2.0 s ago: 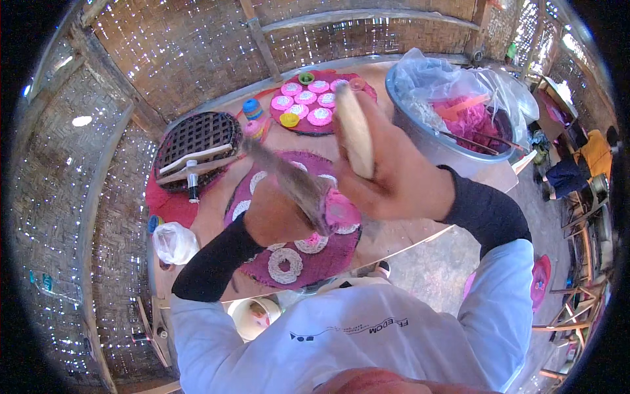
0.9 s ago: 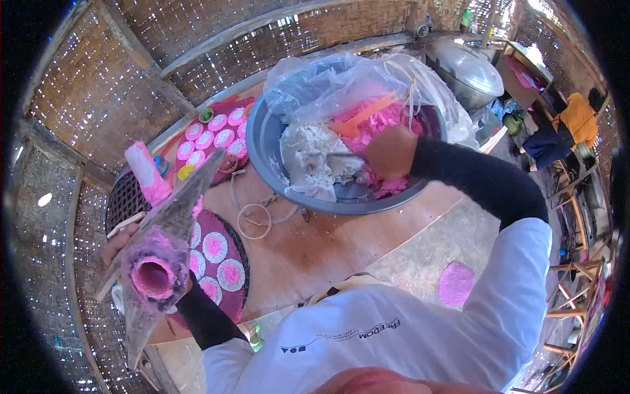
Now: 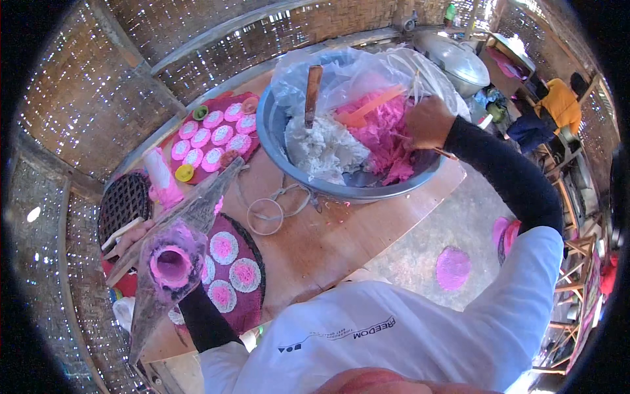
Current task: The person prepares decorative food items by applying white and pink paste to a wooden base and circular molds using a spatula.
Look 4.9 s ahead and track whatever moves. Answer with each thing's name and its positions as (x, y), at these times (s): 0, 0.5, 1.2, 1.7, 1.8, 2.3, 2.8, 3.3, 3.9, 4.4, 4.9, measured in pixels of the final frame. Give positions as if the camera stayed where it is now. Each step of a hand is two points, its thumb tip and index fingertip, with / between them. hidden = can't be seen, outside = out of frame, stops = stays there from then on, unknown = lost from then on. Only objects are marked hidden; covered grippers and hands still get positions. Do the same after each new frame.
dark wooden press barrel with handles: (174, 256) (189, 273) (190, 271) (197, 269) (205, 258) (209, 219) (183, 227) (190, 233) (195, 240) (178, 233) (160, 246)
pale wooden press plunger with handles: (163, 207) (167, 234) (172, 231) (175, 229) (183, 217) (178, 167) (145, 193) (145, 190) (142, 197) (135, 209) (134, 206)
thin pink-stained wooden spatula: (433, 148) (428, 120) (441, 122) (414, 148) (412, 130) (293, 175) (266, 177) (246, 227) (239, 233) (221, 242) (286, 206)
left hand: (150, 235)/(138, 229) (157, 250)/(147, 240) (158, 251)/(156, 237) (162, 237)/(186, 235) (169, 226)/(178, 219) (209, 178)/(199, 173) (181, 184)/(165, 184) (177, 193)/(165, 199) (175, 202)/(160, 210) (178, 217)/(167, 220) (177, 221)/(156, 216)
right hand: (413, 128)/(418, 124) (443, 121)/(445, 119) (437, 133)/(439, 131) (427, 146)/(426, 141) (434, 129)/(431, 125) (341, 163)/(330, 153) (351, 205)/(338, 182) (305, 229)/(280, 212) (276, 241)/(256, 226) (261, 248)/(249, 236) (342, 222)/(333, 207)

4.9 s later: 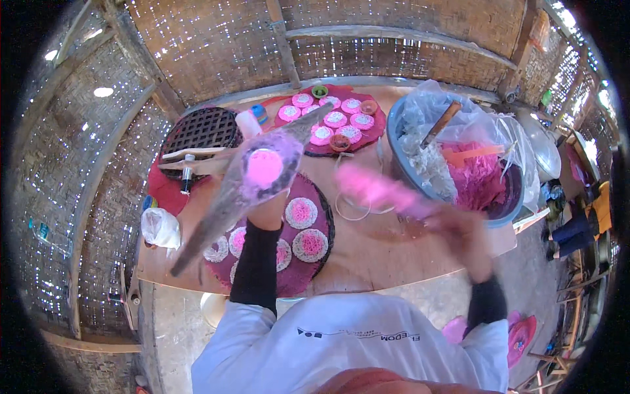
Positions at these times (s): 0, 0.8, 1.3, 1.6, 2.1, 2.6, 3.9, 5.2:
dark wooden press barrel with handles: (254, 177) (241, 179) (283, 231) (313, 248) (206, 224) (211, 230) (226, 202) (253, 179)
pale wooden press plunger with handles: (249, 128) (324, 206) (328, 179) (316, 222) (195, 202) (192, 211) (205, 186) (232, 161)
thin pink-stained wooden spatula: (399, 197) (513, 205) stops
left hand: (284, 164)/(266, 149) (250, 189)/(247, 168) (321, 253)/(302, 231) (349, 279)/(334, 248) (111, 218)/(134, 164) (145, 206)/(151, 195) (160, 180)/(165, 179) (189, 150)/(195, 152)
right hand: (441, 227)/(439, 212) (370, 184)/(317, 219) (360, 238)/(355, 160) (356, 273)/(348, 205) (247, 207)/(253, 220) (238, 209)/(251, 229) (248, 177)/(262, 194) (269, 157)/(277, 174)

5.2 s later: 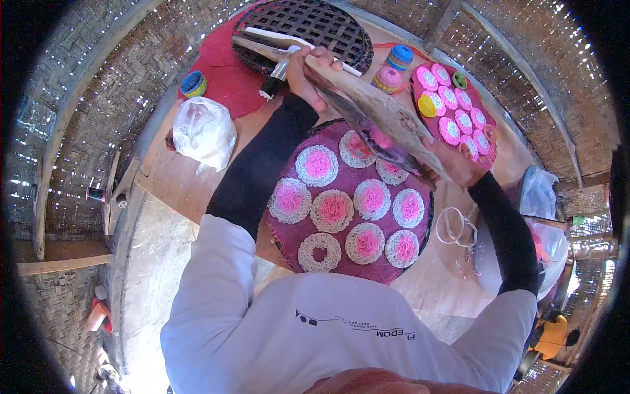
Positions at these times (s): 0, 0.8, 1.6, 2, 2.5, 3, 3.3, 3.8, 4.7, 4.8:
dark wooden press barrel with handles: (372, 136) (340, 210) (320, 223) (355, 188) (457, 248) (449, 237) stops
pale wooden press plunger with handles: (386, 113) (360, 164) (331, 180) (395, 131) (435, 229) (420, 244) stops
round tray with purple mat and white dough rings: (349, 202) (349, 202) (349, 202) (349, 202) (349, 202) (359, 206) (360, 206) (352, 224) (477, 112) (472, 115)
left hand: (306, 46)/(314, 55) (204, 120)/(241, 138) (194, 196)/(219, 206) (112, 260)/(187, 108) (309, 302)/(308, 290) (325, 275)/(327, 285) (327, 274)/(330, 283) (292, 289)/(294, 299) (419, 59)/(414, 65) (419, 71)/(413, 74)
right hand: (424, 138)/(409, 154) (415, 214)/(388, 230) (379, 232)/(374, 236) (443, 267)/(423, 225) (439, 290)/(461, 274) (449, 288)/(479, 277) (428, 178)/(428, 172) (414, 181)/(410, 176) (492, 164)/(487, 161) (489, 167)/(485, 168)

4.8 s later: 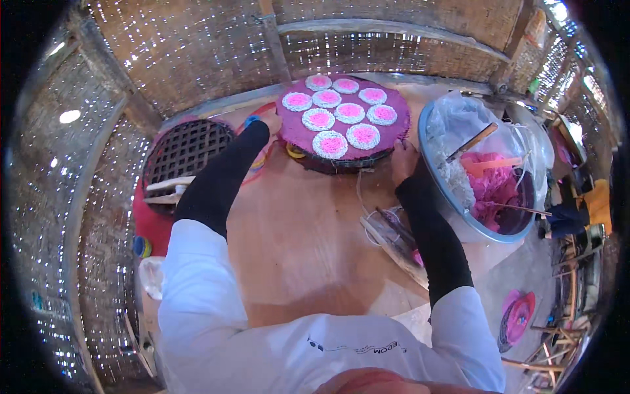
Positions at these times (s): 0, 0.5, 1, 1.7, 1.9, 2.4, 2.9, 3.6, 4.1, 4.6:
bright blue plastic mold: hidden hidden (260, 134) (255, 137) (271, 165) (282, 148) (292, 121) (336, 78) stops
green plastic mold: hidden hidden hidden hidden hidden (271, 157) (289, 129) (290, 123) stops
reddish translucent plastic mold: hidden hidden hidden hidden hidden (261, 168) (264, 167) (281, 170) (284, 156) (383, 91)
left hand: (284, 119)/(283, 125) (287, 124)/(284, 124) (266, 165)/(255, 158) (271, 159)/(235, 149) (296, 175)/(263, 151) (293, 169)/(268, 152) (285, 169)/(271, 160) (301, 182)/(277, 164) (315, 167)/(283, 143) (309, 171)/(279, 147)
right hand: (398, 141)/(398, 144) (392, 145)/(399, 148) (265, 123)/(267, 110) (268, 116)/(258, 129) (276, 147)/(269, 170) (287, 144)/(287, 145) (301, 112)/(300, 112) (343, 78)/(346, 80) (290, 144)/(289, 143) (388, 95)/(390, 95)

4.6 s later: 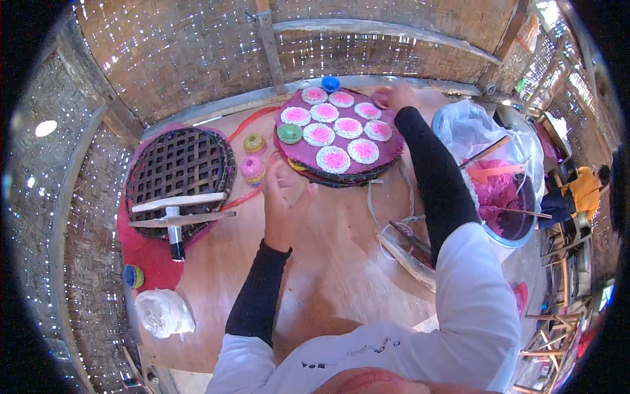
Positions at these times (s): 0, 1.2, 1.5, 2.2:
reddish translucent plastic mold: (382, 98) (358, 166) (355, 169) (347, 178)
wooden press with metal cylinder: (175, 216) (175, 216) (175, 216) (192, 189)
left hand: (316, 190)/(279, 164) (274, 202)/(259, 186) (288, 253)/(273, 235) (153, 229)/(144, 225)
right hand: (384, 100)/(386, 100) (365, 159)/(367, 153) (300, 162)/(302, 155) (251, 207)/(244, 175)

